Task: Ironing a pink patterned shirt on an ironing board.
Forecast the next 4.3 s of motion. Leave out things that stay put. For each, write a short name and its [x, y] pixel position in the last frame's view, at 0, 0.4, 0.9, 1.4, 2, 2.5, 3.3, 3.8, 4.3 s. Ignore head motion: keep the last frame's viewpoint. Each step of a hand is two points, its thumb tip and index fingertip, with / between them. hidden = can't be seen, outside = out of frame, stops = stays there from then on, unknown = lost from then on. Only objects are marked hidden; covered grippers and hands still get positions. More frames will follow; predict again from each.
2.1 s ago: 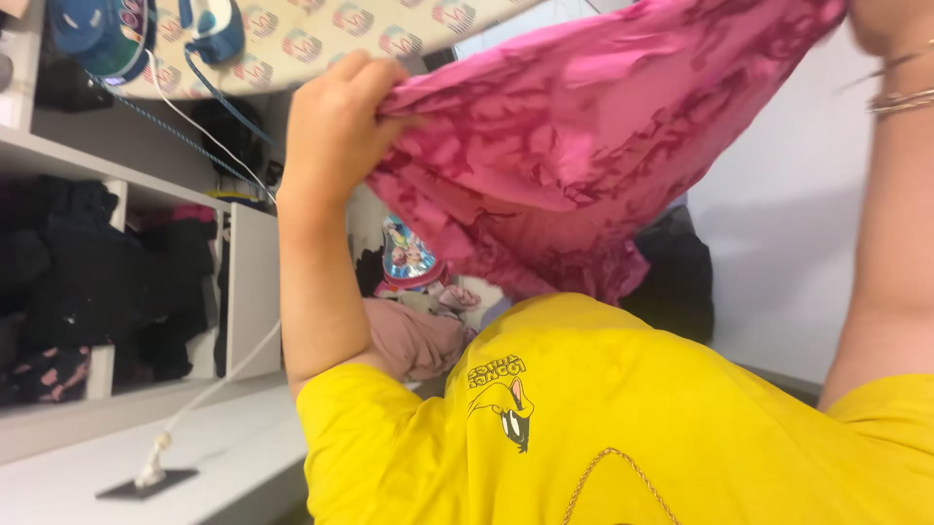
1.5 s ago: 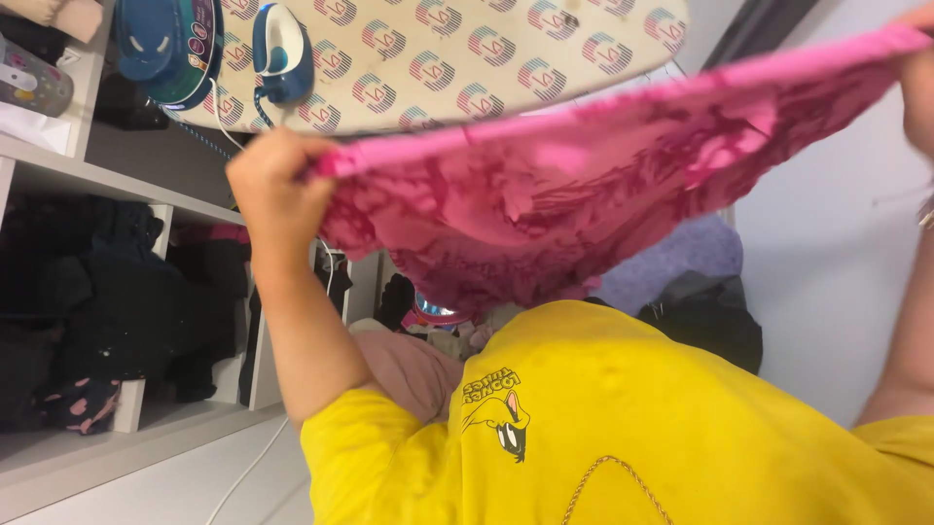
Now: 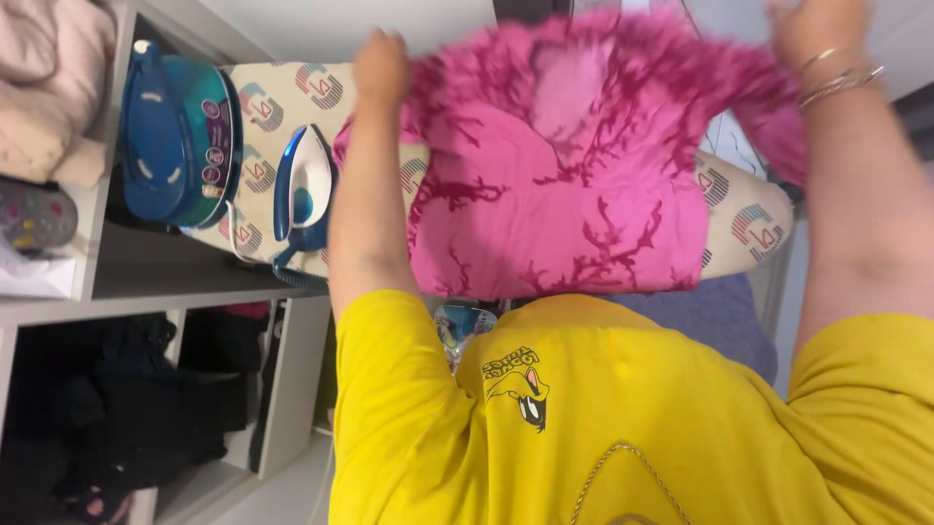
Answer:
pink patterned shirt: [562, 175] [552, 207] [584, 223] [574, 227] [577, 254] [585, 253] [556, 238] [577, 244] [600, 234]
left hand: [394, 46]/[392, 44] [565, 107]/[546, 105] [530, 138]/[523, 122] [430, 263]/[422, 267] [461, 303]/[451, 299] [566, 160]/[554, 150] [414, 157]/[400, 154] [503, 198]/[496, 188] [582, 144]/[583, 129]

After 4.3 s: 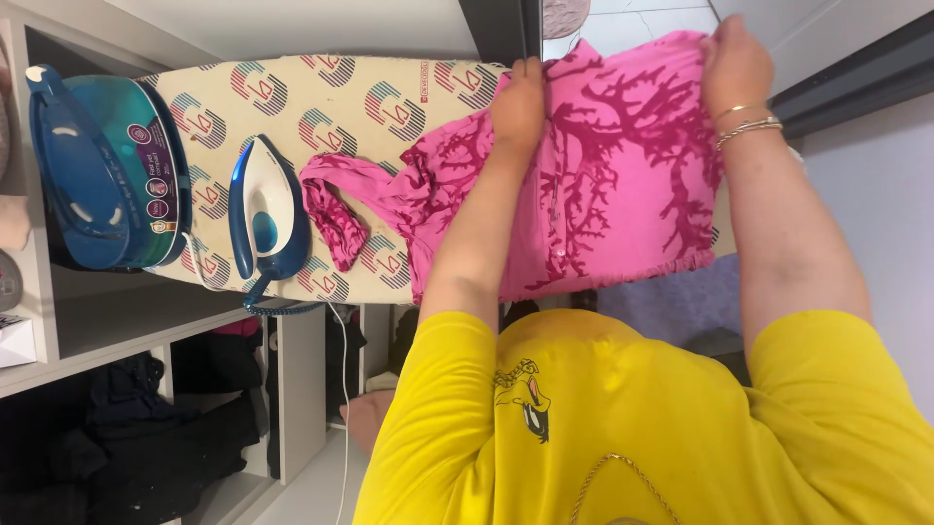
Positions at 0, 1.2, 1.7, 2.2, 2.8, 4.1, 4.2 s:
pink patterned shirt: [569, 182] [525, 191] [521, 198] [509, 194] [558, 185] [526, 175] [532, 174]
left hand: [536, 87]/[536, 70] [391, 256]/[373, 250] [367, 144]/[358, 146] [371, 115]/[354, 117] [560, 96]/[556, 82] [445, 248]/[424, 241] [419, 261]/[391, 258]
right hand: [705, 46]/[720, 44] [674, 240]/[692, 228] [507, 129]/[521, 106] [493, 80]/[506, 70] [690, 85]/[704, 88] [537, 161]/[541, 138] [561, 187]/[572, 166]

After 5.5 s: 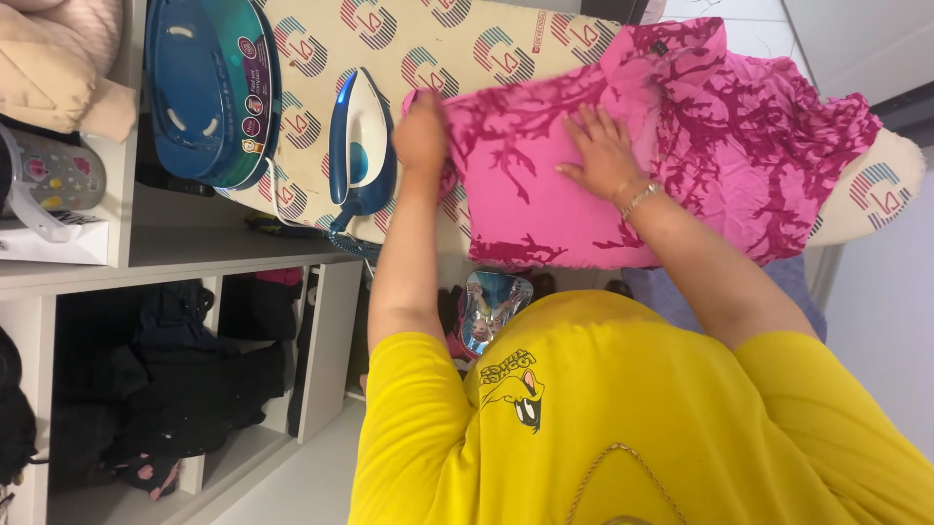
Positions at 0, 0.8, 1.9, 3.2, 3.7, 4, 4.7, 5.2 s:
blue and white iron: [360, 149] [369, 181] [596, 197] [567, 104] [579, 154] [473, 129] [547, 129] [589, 164]
left hand: [451, 116]/[445, 110] [376, 185]/[367, 195] [615, 205]/[590, 195] [589, 91]/[566, 101] [596, 156]/[567, 152] [478, 116]/[473, 123] [568, 124]/[546, 131] [613, 159]/[588, 160]
right hand: [558, 169]/[566, 120] [619, 154]/[622, 119] [649, 145]/[640, 125] [651, 126]/[648, 106] [619, 195]/[624, 165] [602, 222]/[607, 180] [627, 238]/[642, 222] [625, 249]/[634, 213]

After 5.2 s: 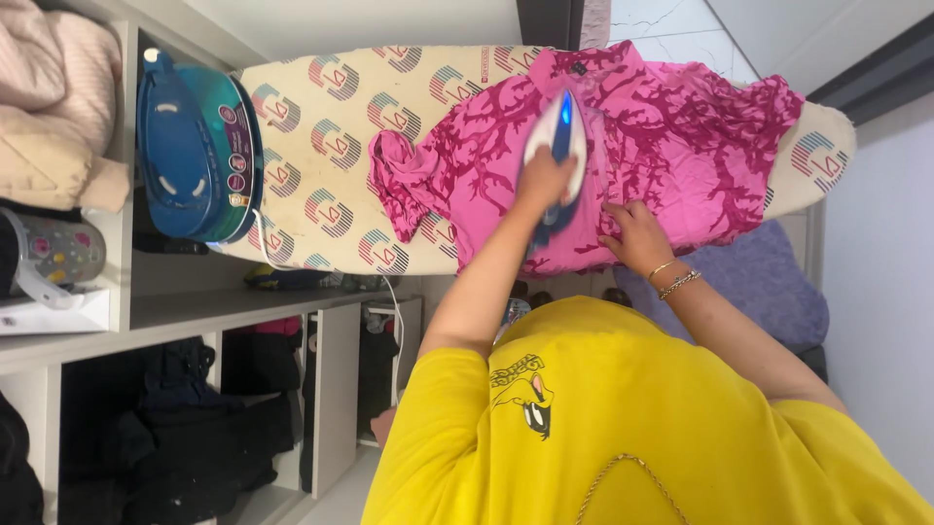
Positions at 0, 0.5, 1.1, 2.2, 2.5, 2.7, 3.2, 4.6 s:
pink patterned shirt: [601, 160] [601, 160] [598, 162] [581, 165] stops
blue and white iron: [555, 165] [573, 239] [652, 203] [632, 104] [714, 169] [670, 96] [701, 221] [702, 190]
left hand: [575, 157]/[554, 161] [591, 242]/[571, 231] [660, 210]/[637, 207] [657, 103]/[628, 109] [736, 169]/[701, 164] [693, 93]/[663, 101] [711, 234]/[678, 221] [648, 208]/[637, 190]
right hand: [603, 240]/[605, 204] [644, 221]/[651, 198] [741, 125]/[770, 82] [784, 75]/[798, 74] [794, 64]/[813, 65] [800, 81]/[819, 71] [751, 174]/[749, 178] [698, 185]/[694, 185]

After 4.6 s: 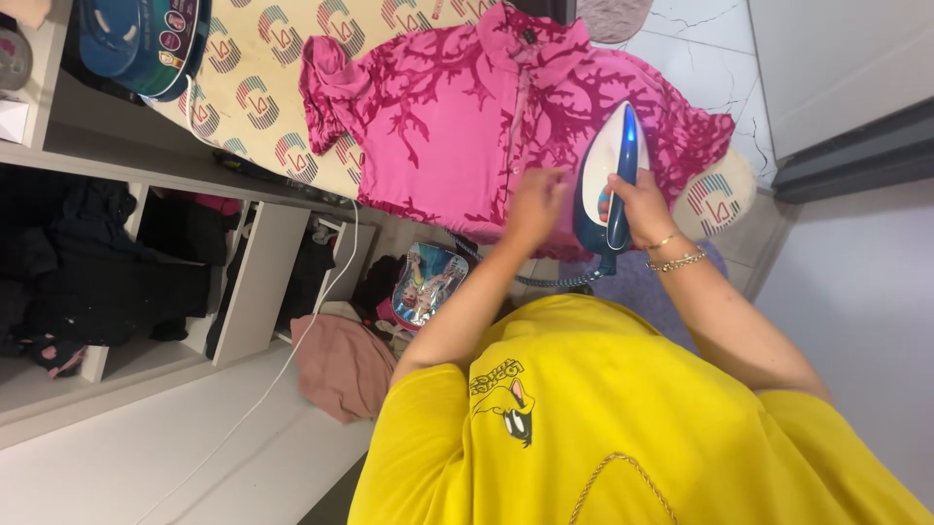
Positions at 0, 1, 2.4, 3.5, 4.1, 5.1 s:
pink patterned shirt: [511, 139] [511, 139] [511, 139] [511, 139] [554, 134] [557, 141]
blue and white iron: [613, 182] [560, 233] [448, 127] [657, 208] [443, 175] [268, 78]
left hand: [563, 187]/[558, 166] [459, 185]/[465, 157] [464, 120]/[460, 137] [665, 231]/[659, 207] [454, 185]/[445, 177] [299, 80]/[270, 59]
right hand: [609, 175]/[609, 176] [571, 249]/[582, 235] [558, 193]/[581, 148] [733, 203]/[749, 193] [689, 191]/[725, 181] [705, 203]/[732, 208]

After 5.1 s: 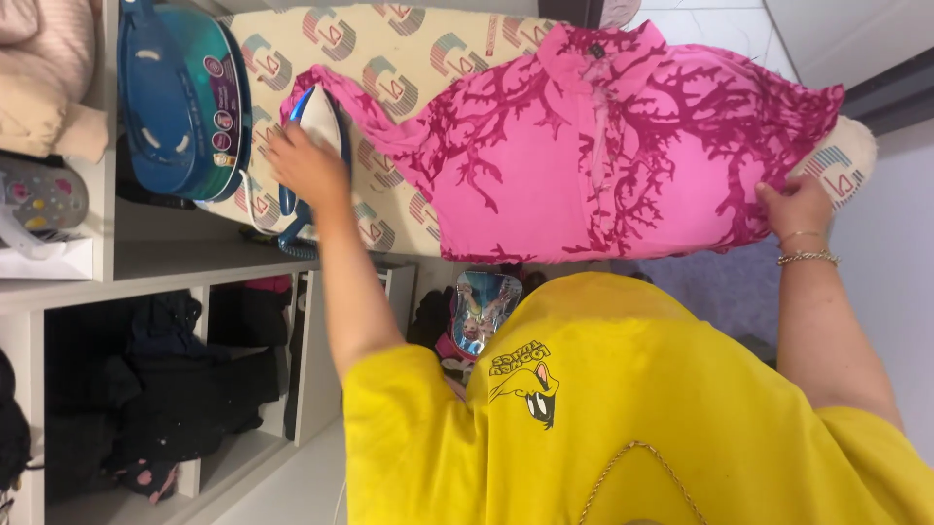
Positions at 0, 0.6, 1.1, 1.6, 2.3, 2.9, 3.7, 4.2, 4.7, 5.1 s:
pink patterned shirt: [598, 153] [602, 140] [602, 121] [600, 140] [603, 140] [609, 148] [585, 150] [575, 141] [573, 140] [568, 135]
blue and white iron: [314, 153] [329, 146] [329, 146] [329, 146] [330, 142] [513, 212] [677, 160] [709, 182] [732, 210] [656, 167]
left hand: [334, 144]/[304, 130] [406, 31]/[391, 18] [415, 33]/[400, 16] [437, 189]/[427, 195] [314, 139]/[288, 137] [500, 212]/[486, 207] [691, 170]/[664, 156] [729, 192]/[694, 167] [755, 224]/[726, 197] [672, 174]/[639, 154]
right hand: [759, 187]/[788, 187] [850, 39]/[851, 41] [830, 15]/[823, 29] [782, 177]/[787, 183] [791, 181]/[787, 182] [799, 174]/[792, 185] [788, 174]/[787, 185] [783, 171]/[783, 179] [777, 172]/[777, 179] [762, 167]/[783, 171]

